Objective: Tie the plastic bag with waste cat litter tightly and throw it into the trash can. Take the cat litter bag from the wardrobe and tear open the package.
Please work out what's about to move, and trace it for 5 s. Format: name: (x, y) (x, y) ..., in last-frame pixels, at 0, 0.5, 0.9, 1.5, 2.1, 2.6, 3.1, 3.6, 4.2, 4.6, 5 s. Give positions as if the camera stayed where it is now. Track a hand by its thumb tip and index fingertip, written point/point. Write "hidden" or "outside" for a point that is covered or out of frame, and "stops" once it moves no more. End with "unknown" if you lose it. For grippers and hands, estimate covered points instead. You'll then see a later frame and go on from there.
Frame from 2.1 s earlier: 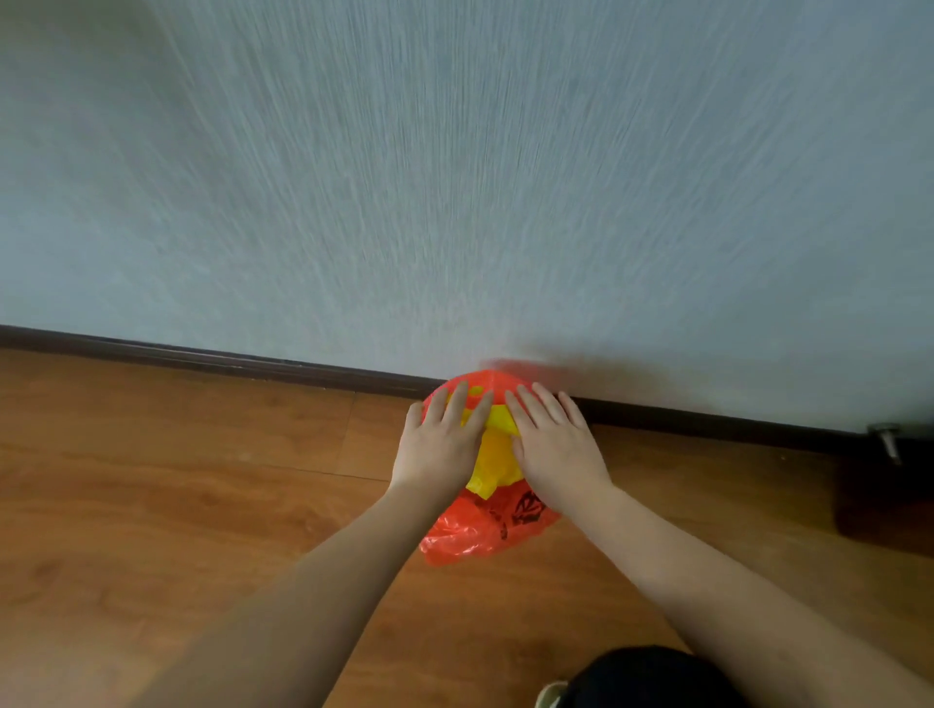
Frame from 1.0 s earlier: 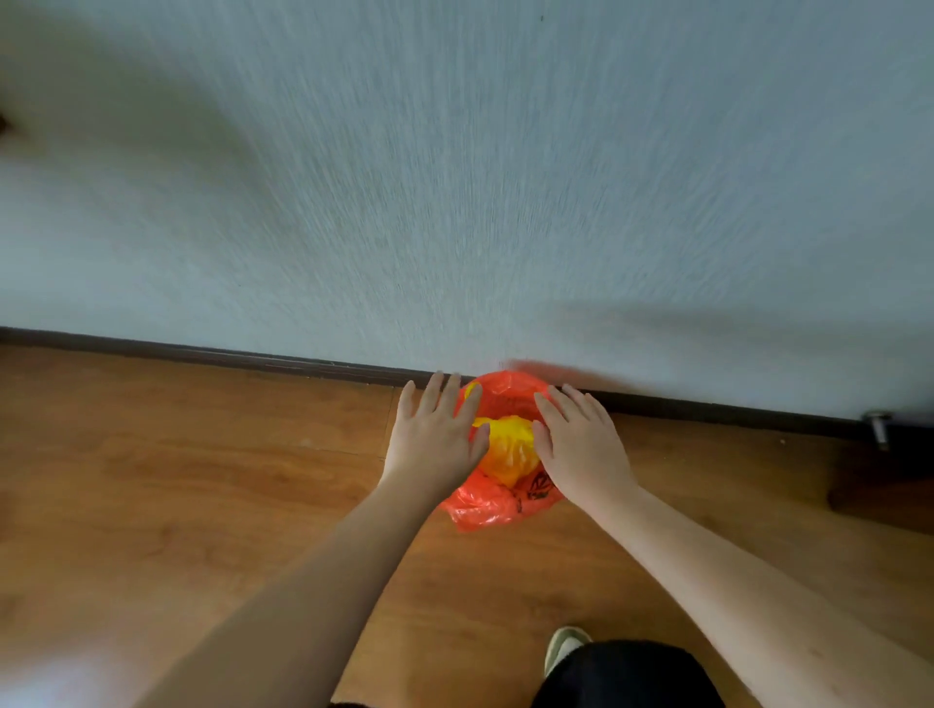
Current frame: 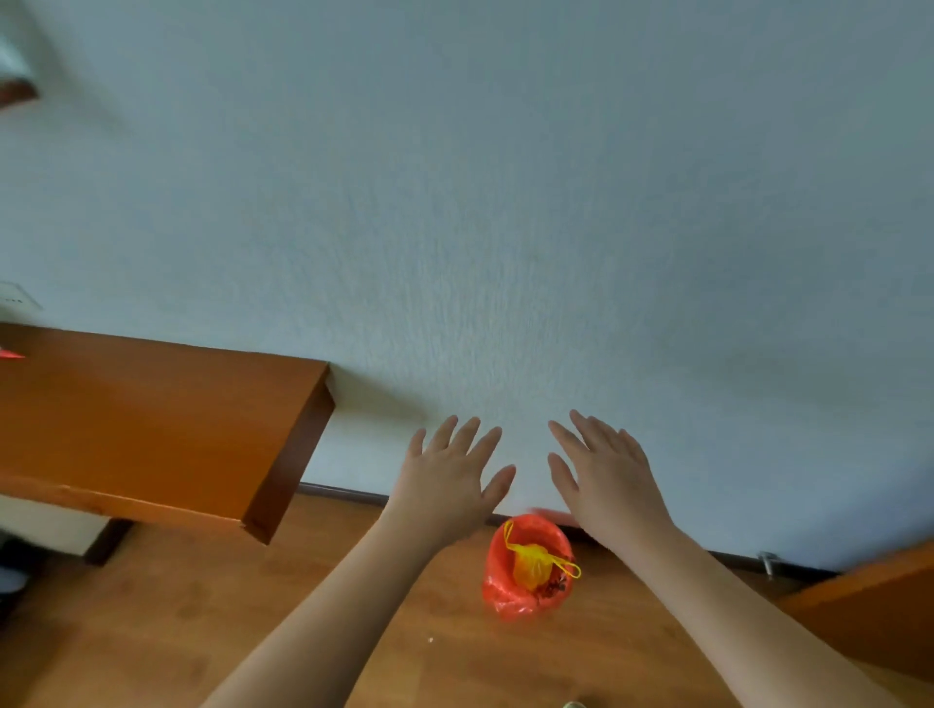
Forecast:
left hand: (509, 462)/(498, 418) (472, 459)/(464, 388) (474, 476)/(463, 391) (739, 702)/(716, 559) unknown
right hand: (552, 451)/(552, 410) (524, 448)/(539, 391) (514, 469)/(532, 402) (758, 690)/(790, 590) unknown

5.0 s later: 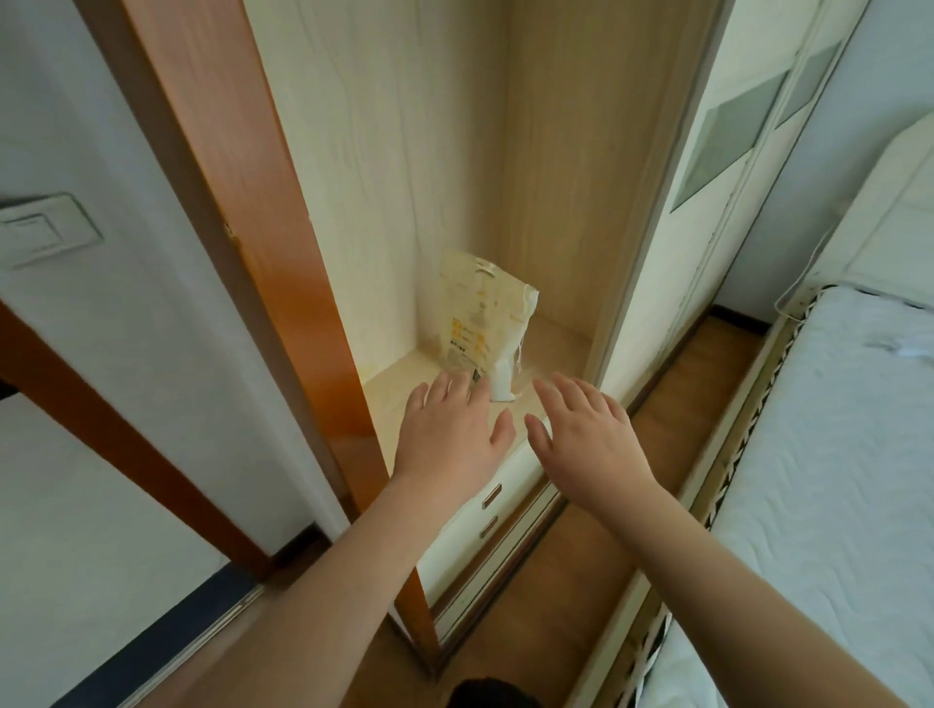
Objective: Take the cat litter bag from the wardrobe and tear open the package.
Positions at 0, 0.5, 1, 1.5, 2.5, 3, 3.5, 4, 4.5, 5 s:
cream and yellow cat litter bag: (485, 321) (485, 321) (485, 321) (485, 321) (483, 344) (514, 367) (603, 418) (717, 504) (859, 691) outside
left hand: (505, 407)/(483, 371) (518, 329)/(500, 328) (507, 291)/(495, 277) (498, 289)/(493, 255) (470, 295)/(484, 278) (494, 306)/(497, 305) (598, 343)/(596, 346) (739, 422)/(738, 426) (933, 588)/(921, 575) outside
right hand: (526, 415)/(538, 376) (546, 326)/(554, 298) (560, 274)/(560, 263) (528, 280)/(533, 266) (524, 308)/(516, 310) (575, 323)/(562, 324) (672, 381)/(662, 379) (826, 510)/(812, 503) outside outside

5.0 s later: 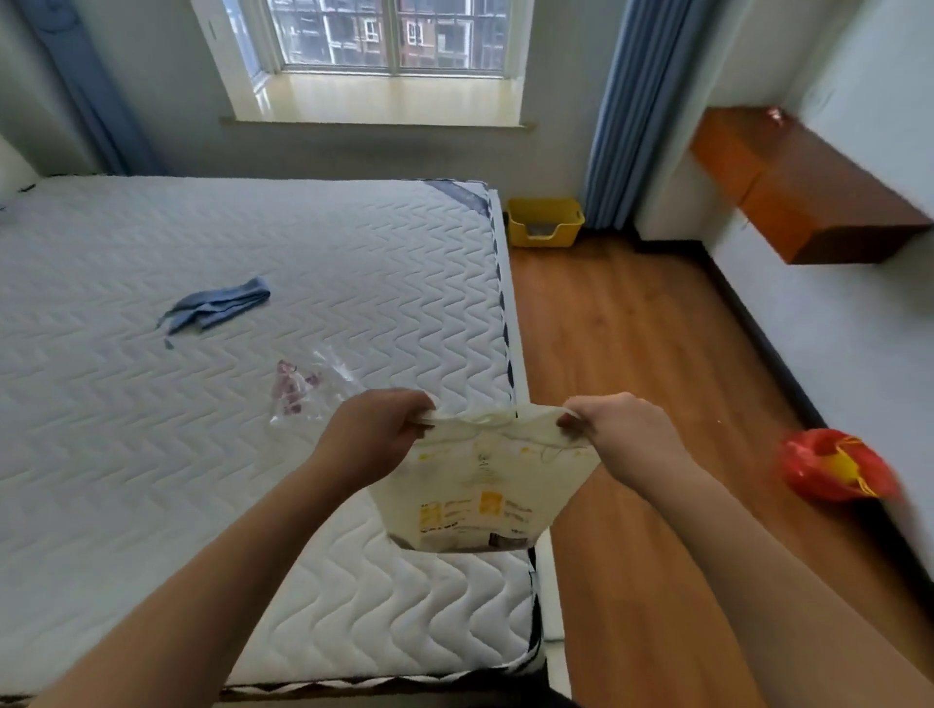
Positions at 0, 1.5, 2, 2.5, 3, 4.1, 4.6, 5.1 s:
cream and yellow cat litter bag: (473, 482) (893, 262) (888, 232) (819, 186) (775, 133) (703, 78) (674, 63) (665, 54)
left hand: (424, 417)/(430, 417) (892, 175)/(900, 180) (891, 115)/(904, 127) (827, 83)/(830, 96) (781, 44)/(790, 56) (698, 16)/(701, 25) (675, 12)/(673, 21) (660, 17)/(658, 26)
right hand: (582, 419)/(572, 434) outside outside outside (868, 72)/(873, 88) (759, 27)/(757, 38) (721, 27)/(716, 38) (681, 25)/(680, 25)

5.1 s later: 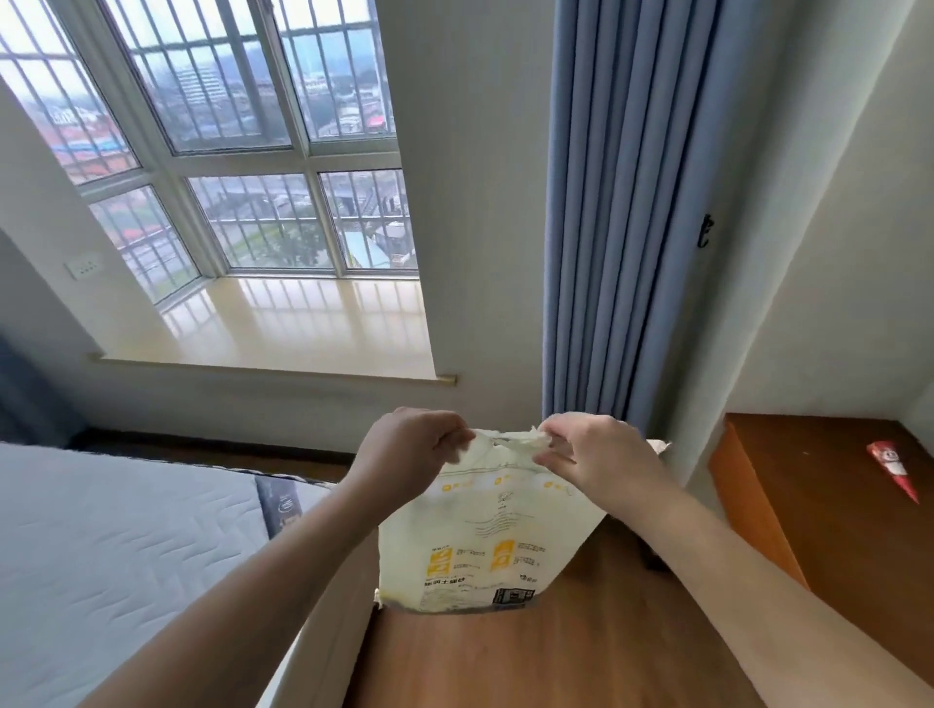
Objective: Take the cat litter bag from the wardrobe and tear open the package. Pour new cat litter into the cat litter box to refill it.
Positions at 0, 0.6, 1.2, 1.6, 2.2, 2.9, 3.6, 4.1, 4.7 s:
cream and yellow cat litter bag: (485, 523) (462, 472) (445, 422) (471, 386) (454, 383) (441, 458) (441, 481) (445, 493) (443, 497)
left hand: (466, 428)/(464, 447) (443, 399)/(442, 413) (412, 444)/(409, 429) (440, 401)/(441, 400) (430, 400)/(429, 403) (425, 479)/(421, 479) (419, 493)/(419, 497) (420, 497)/(420, 504) (419, 517)/(408, 508)
right hand: (529, 450)/(537, 438) (477, 392)/(468, 400) (459, 359)/(453, 368) (500, 322)/(494, 329) (428, 342)/(434, 347) (429, 423)/(426, 427) (418, 451)/(413, 434) (424, 489)/(424, 493) (423, 480)/(422, 487)

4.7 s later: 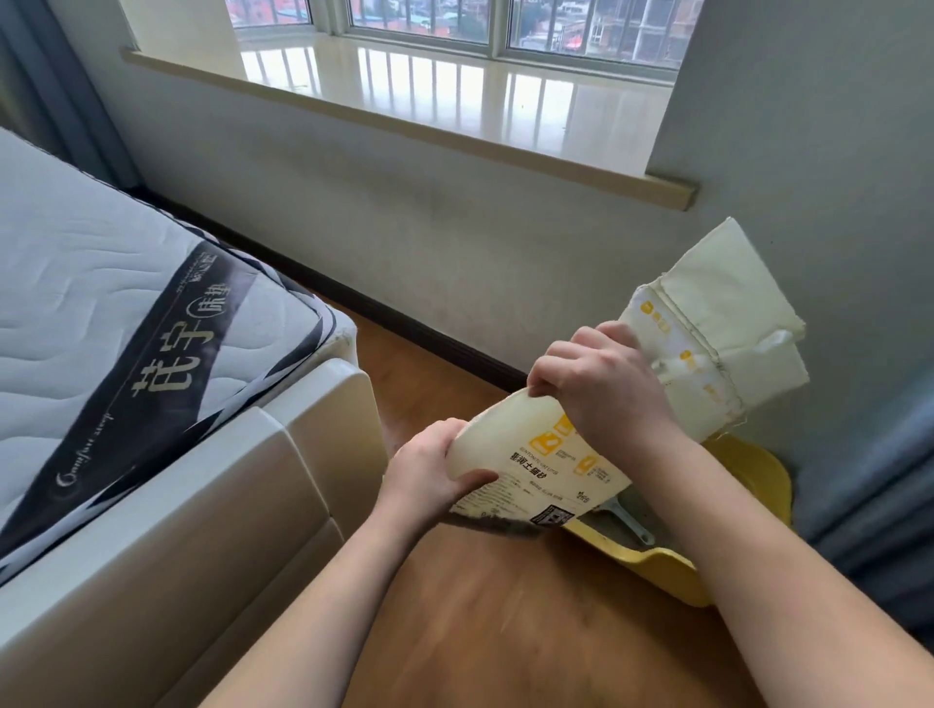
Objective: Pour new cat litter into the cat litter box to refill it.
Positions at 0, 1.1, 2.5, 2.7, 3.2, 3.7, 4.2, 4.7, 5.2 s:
cream and yellow cat litter bag: (587, 445) (595, 433) (575, 451) (578, 452) (583, 451) (579, 448) (584, 446) (590, 441) (629, 453)
left hand: (499, 468)/(479, 432) (450, 413)/(455, 416) (487, 381)/(485, 381) (494, 377)/(493, 380) (516, 371)/(511, 377) (525, 367)/(513, 381) (532, 364)/(522, 380) (534, 363)/(531, 376) (591, 369)/(577, 386)
right hand: (547, 377)/(543, 394) (590, 361)/(592, 366) (613, 383)/(615, 382) (617, 387)/(617, 386) (626, 386)/(626, 384) (624, 385)/(628, 390) (631, 384)/(632, 386) (639, 383)/(641, 383) (684, 396)/(683, 397)

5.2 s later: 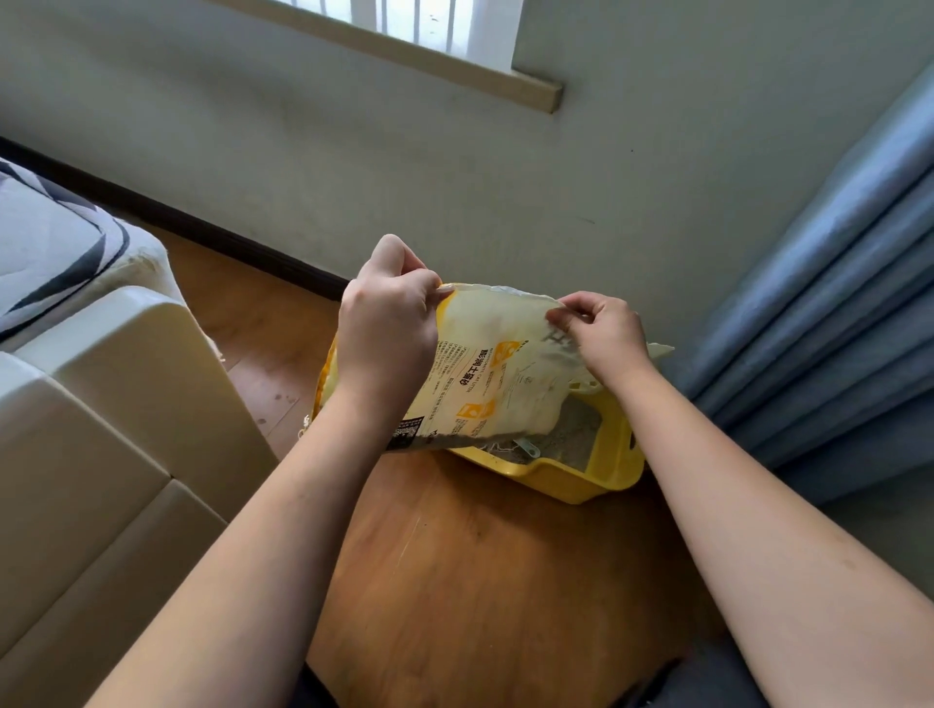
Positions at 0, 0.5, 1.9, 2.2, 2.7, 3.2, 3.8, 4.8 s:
cream and yellow cat litter bag: (492, 368) (515, 376) (451, 363) (426, 352) (417, 353) (477, 355) (514, 375) (484, 389)
left hand: (441, 279)/(430, 299) (468, 291)/(458, 311) (402, 285)/(393, 304) (372, 266)/(364, 285) (357, 262)/(349, 281) (435, 277)/(427, 294) (475, 289)/(463, 305) (390, 333)/(381, 345)
right hand: (547, 308)/(546, 309) (571, 320)/(571, 323) (500, 315)/(503, 316) (481, 311)/(481, 311) (467, 306)/(467, 307) (533, 319)/(533, 320) (567, 329)/(566, 336) (513, 323)/(511, 328)

